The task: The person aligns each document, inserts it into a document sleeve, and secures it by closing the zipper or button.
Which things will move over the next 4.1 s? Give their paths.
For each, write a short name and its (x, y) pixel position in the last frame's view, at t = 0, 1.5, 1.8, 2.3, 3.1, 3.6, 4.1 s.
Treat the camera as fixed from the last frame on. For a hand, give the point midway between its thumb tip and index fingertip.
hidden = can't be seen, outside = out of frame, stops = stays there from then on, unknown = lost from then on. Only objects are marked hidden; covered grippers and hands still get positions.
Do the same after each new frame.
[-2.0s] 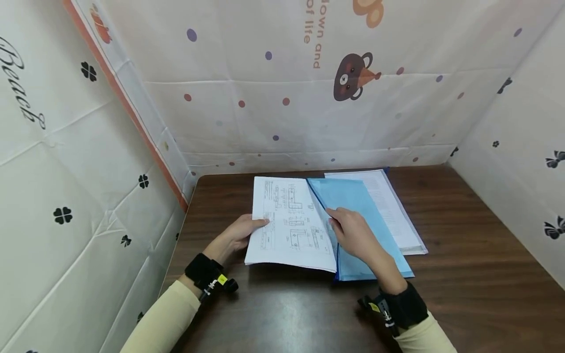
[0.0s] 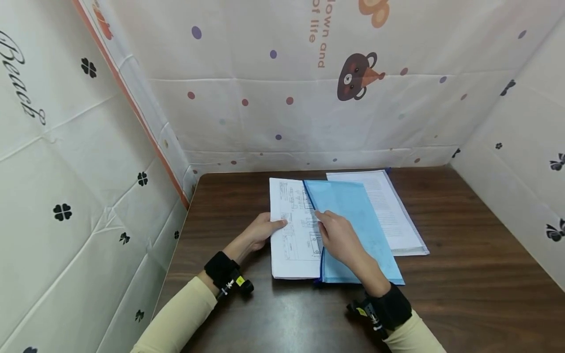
stack of white printed drawings: (295, 228) (296, 230) (296, 230) (294, 230) (297, 216) (299, 208) (310, 199)
blue zippered document pouch: (353, 230) (351, 231) (348, 230) (339, 232) (334, 236) (327, 234) (325, 227)
left hand: (289, 221) (296, 222) (298, 221) (304, 221) (314, 228) (308, 213) (284, 198)
right hand: (319, 219) (317, 221) (314, 222) (307, 222) (296, 222) (307, 211) (334, 194)

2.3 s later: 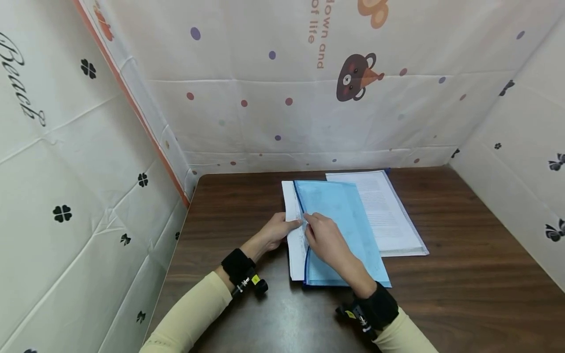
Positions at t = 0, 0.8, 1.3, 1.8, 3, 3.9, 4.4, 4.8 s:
stack of white printed drawings: (294, 230) (297, 217) (299, 209) (310, 200) hidden hidden hidden hidden
blue zippered document pouch: (339, 232) (333, 237) (326, 235) (325, 228) (338, 196) (327, 196) stops
left hand: (303, 221) (313, 229) (308, 213) (284, 199) (287, 191) stops
right hand: (307, 222) (296, 222) (307, 212) (333, 195) (330, 194) (283, 190) (288, 187) (293, 187)

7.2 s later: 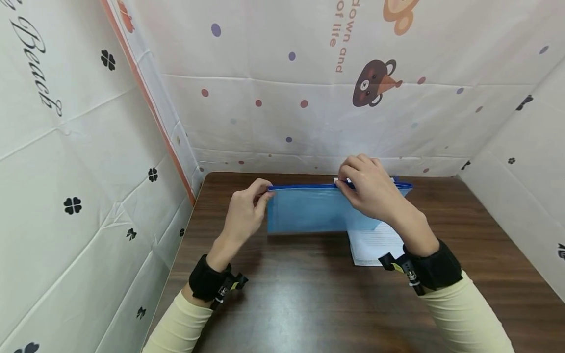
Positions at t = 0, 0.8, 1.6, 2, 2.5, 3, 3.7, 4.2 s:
blue zippered document pouch: (334, 207) (327, 207) (318, 210) (310, 209) (300, 206) (292, 205) (292, 203) (329, 164)
left hand: (274, 191) (320, 190) (321, 191) (312, 189) (301, 185) (292, 182) (290, 178) (286, 154)
right hand: (341, 184) (332, 187) (341, 188) (345, 186) (352, 184) (361, 186) (369, 182) (387, 167)

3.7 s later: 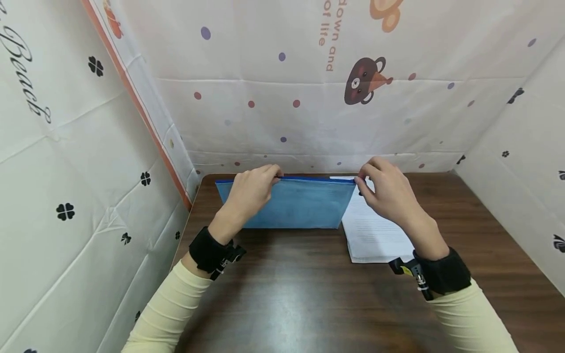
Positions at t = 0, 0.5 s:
blue zippered document pouch: (286, 203) (320, 163)
left hand: (283, 178) (277, 155)
right hand: (362, 180) (378, 165)

